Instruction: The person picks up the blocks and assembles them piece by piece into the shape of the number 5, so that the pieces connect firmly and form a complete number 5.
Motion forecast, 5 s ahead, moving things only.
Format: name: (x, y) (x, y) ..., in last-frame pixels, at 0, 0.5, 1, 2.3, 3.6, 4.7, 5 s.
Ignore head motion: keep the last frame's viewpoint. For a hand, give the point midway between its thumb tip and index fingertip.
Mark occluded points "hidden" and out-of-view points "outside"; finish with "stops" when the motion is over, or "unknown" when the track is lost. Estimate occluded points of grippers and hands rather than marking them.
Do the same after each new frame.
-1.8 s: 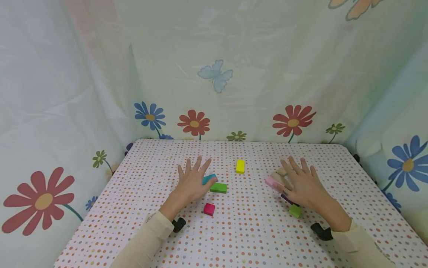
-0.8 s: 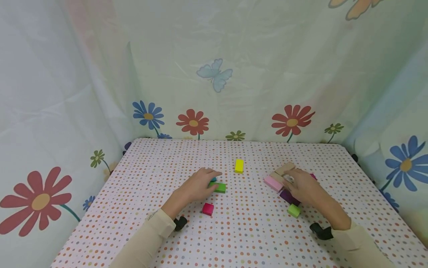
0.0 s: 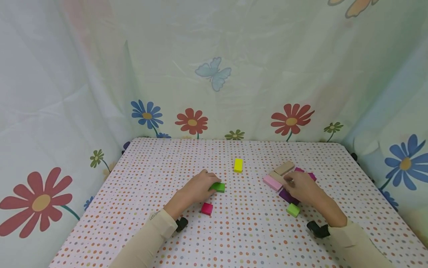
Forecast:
green rectangular block: (218, 187) (218, 187) (219, 187) (225, 186) (228, 190) stops
long natural wood block: (280, 179) (280, 179) (281, 179) (257, 191) (257, 191) stops
left hand: (228, 186) (227, 187) (227, 187) (234, 185) (237, 190) stops
right hand: (293, 182) (294, 183) (295, 184) (272, 194) (274, 196) (271, 194) (271, 193)

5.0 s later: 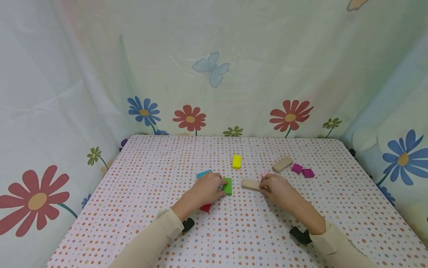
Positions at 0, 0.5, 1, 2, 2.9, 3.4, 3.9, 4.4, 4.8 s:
long natural wood block: (253, 185) (251, 183) (248, 180) (246, 177) stops
left hand: (236, 188) (237, 186) (238, 185) (240, 183) (240, 181) (236, 173) (239, 165) (243, 169) (238, 166)
right hand: (269, 190) (268, 188) (264, 184) (260, 179) (261, 179) (276, 168) (288, 165) stops

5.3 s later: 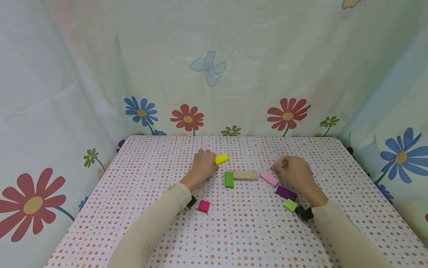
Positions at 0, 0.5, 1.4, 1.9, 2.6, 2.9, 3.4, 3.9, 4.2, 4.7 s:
long natural wood block: (280, 165) (280, 163) (280, 161) (269, 160) (257, 178) (256, 186) (254, 195) stops
yellow rectangular block: (221, 159) (221, 160) (218, 159) (227, 160) (233, 178) (230, 188) (228, 197) stops
left hand: (226, 163) (225, 163) (223, 160) (231, 161) (235, 179) (233, 188) (231, 196) (229, 195) (231, 195) (235, 200)
right hand: (288, 165) (286, 168) (293, 170) (286, 167) (275, 185) (274, 192) (271, 200) (271, 205) (270, 200) (269, 201)

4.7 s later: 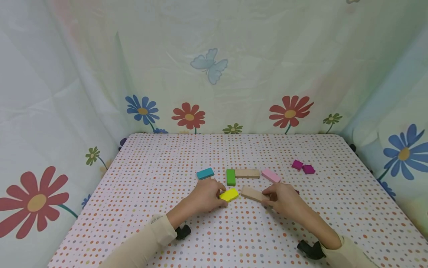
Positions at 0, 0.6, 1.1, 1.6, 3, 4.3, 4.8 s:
left hand: (237, 198) (239, 197) (240, 201) (242, 200) (242, 197) (245, 192) (243, 197)
right hand: (271, 199) (272, 198) (273, 199) (272, 198) (267, 193) (275, 181) (284, 174)

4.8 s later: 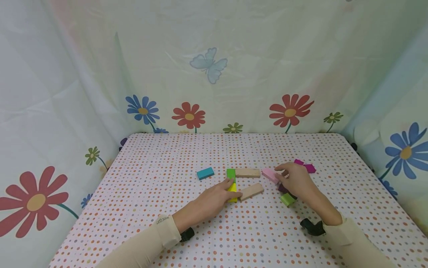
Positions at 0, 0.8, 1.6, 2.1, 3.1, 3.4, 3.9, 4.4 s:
dark purple rectangular block: (284, 189) (287, 185) (287, 184) (284, 188) (272, 204) stops
right hand: (285, 173) (289, 186) (289, 186) (286, 190) (277, 198) (280, 195) (282, 211) (280, 208)

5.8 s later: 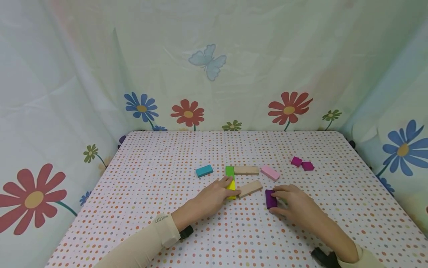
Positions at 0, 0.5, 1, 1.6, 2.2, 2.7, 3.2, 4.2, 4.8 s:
light pink rectangular block: (270, 172) (270, 172) (270, 172) (270, 172) (270, 172) (270, 172) (270, 172) (269, 176) (262, 189)
right hand: (280, 203) (278, 201) (278, 201) (280, 196) (288, 177) (283, 175) (283, 177) (282, 179) (275, 193)

